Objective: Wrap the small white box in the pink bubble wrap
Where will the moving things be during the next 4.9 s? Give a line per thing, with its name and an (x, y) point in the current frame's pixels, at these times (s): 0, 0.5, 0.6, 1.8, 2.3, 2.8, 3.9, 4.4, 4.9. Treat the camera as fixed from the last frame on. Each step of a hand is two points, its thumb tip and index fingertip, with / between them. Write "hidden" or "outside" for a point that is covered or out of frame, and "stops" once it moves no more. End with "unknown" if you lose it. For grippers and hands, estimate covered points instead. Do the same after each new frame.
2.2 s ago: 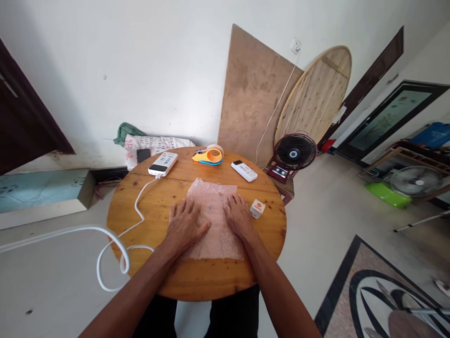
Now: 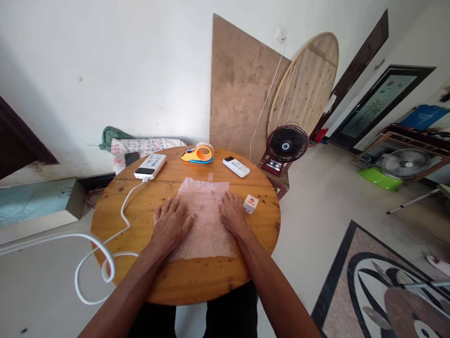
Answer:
small white box: (251, 204) (251, 204) (251, 204) (216, 223) (206, 226) (209, 213) (202, 218) stops
left hand: (191, 215)/(187, 204) (209, 250)/(214, 226) (208, 246)/(214, 227) (212, 242)/(209, 224) (210, 246)/(212, 216) (187, 222)/(193, 209) (185, 223)/(193, 206) (179, 262)/(193, 241) (189, 247)/(194, 249)
right hand: (222, 202)/(222, 196) (222, 202)/(222, 196) (222, 202)/(222, 197) (221, 233)/(218, 210) (207, 235)/(204, 225) (209, 218)/(210, 207) (208, 228)/(205, 208) stops

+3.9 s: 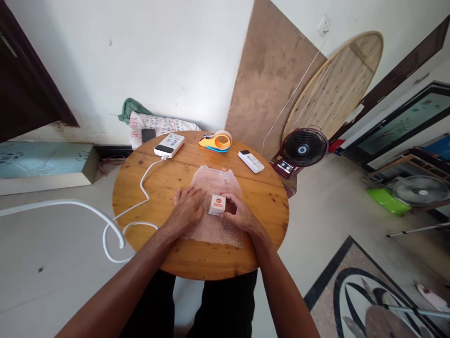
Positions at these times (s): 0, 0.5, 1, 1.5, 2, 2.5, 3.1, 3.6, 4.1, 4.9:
pink bubble wrap sheet: (213, 207) (213, 207) (215, 202) (218, 192) (217, 193) (218, 194) (218, 194) (217, 195) (218, 195) (219, 192)
left hand: (199, 207)/(207, 192) (192, 242)/(207, 225) (203, 230)/(207, 233) (216, 197)/(213, 197) (217, 197)/(213, 199) (218, 200)/(214, 201) (219, 199)/(213, 201) (218, 199)/(214, 201) (217, 200)/(216, 195) (220, 198)/(219, 196)
right hand: (220, 215)/(220, 196) (221, 216)/(220, 195) (220, 213)/(220, 195) (228, 208)/(229, 190) (229, 202)/(231, 204) (230, 202)/(233, 202) (230, 200)/(234, 202) (230, 201)/(235, 203) (230, 199)/(231, 200) (221, 210)/(218, 208)

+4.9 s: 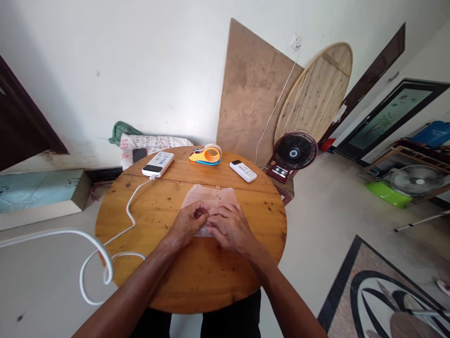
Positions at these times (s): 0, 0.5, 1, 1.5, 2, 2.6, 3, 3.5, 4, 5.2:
small white box: hidden hidden hidden hidden hidden hidden (218, 228) (215, 226) (216, 225) (208, 231)
pink bubble wrap sheet: (210, 207) (206, 212) (202, 211) (206, 207) (211, 205) (212, 203) (220, 217) (217, 214) (215, 211) (209, 212)
left hand: (210, 215)/(210, 212) (187, 215)/(187, 208) (182, 222)/(175, 223) (200, 214)/(196, 221) (210, 218)/(207, 222) (205, 238)/(213, 232) (207, 233)/(213, 235) (206, 234)/(213, 233) (205, 236)/(213, 234) (196, 239)/(213, 228)
right hand: (211, 228)/(209, 226) (209, 230)/(208, 229) (209, 229)/(207, 226) (210, 228)/(204, 227) (211, 229)/(206, 210) (216, 231)/(210, 206) (234, 229)/(240, 212) (230, 228)/(233, 213) (225, 222)/(228, 206) (217, 228)/(213, 210)

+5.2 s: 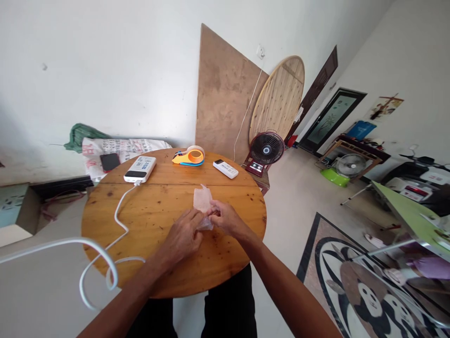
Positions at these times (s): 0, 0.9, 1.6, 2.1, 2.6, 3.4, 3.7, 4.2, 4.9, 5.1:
pink bubble wrap sheet: (203, 207) (205, 205) (205, 203) (204, 204) (203, 204) (205, 202) (206, 203) (205, 211) (201, 221) (201, 222)
left hand: (194, 231)/(209, 219) (205, 215)/(204, 216) (202, 215)/(210, 211) (202, 215)/(209, 213) (202, 215)/(209, 212) (202, 216)/(208, 211) (202, 215)/(201, 206) (203, 214)/(203, 200) (203, 220)/(203, 215) (195, 223)/(202, 215)
right hand: (212, 218)/(206, 204) (217, 206)/(209, 198) (214, 195)/(210, 196) (205, 191)/(209, 194) (203, 192)/(208, 194) (203, 189)/(207, 190) (207, 196)/(211, 196) (208, 208)/(213, 209) (208, 225)/(205, 225) (210, 229)/(205, 227)

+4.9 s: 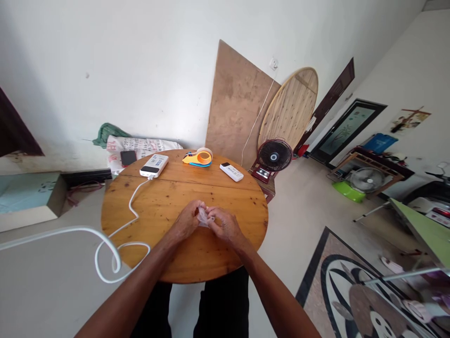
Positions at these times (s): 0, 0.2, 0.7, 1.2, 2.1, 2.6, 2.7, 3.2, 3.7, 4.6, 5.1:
left hand: (206, 216)/(206, 211) (198, 217)/(205, 212) (206, 223)/(204, 214) (210, 208)/(211, 205) (211, 212)/(211, 202) (209, 212)/(212, 205) (210, 212)/(211, 205) (209, 211)/(210, 206) (210, 211)/(209, 204) (209, 209)/(209, 205) (207, 203)/(208, 200)
right hand: (210, 222)/(207, 221) (211, 225)/(206, 223) (214, 225)/(206, 221) (213, 206)/(210, 206) (208, 214)/(207, 203) (209, 213)/(208, 205) (210, 212)/(208, 206) (210, 212)/(207, 205) (215, 206)/(212, 199) (212, 211)/(206, 209) (211, 213)/(207, 206)

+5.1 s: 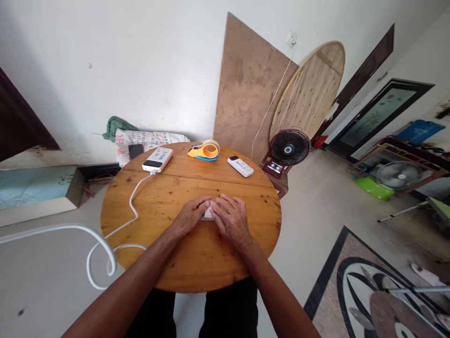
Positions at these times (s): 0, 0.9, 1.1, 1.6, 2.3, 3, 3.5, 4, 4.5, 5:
left hand: (211, 202)/(213, 199) (209, 204)/(214, 204) (208, 205)/(214, 204) (209, 207)/(215, 204) (204, 200)/(205, 200) (208, 204)/(207, 202) stops
right hand: (215, 214)/(211, 206) (215, 214)/(212, 207) (215, 214)/(216, 205) (216, 214)/(213, 206) (221, 214)/(218, 203) (227, 211)/(222, 203) (225, 211)/(219, 202) (216, 215)/(212, 206) (225, 213)/(220, 208) (225, 207)/(223, 197)

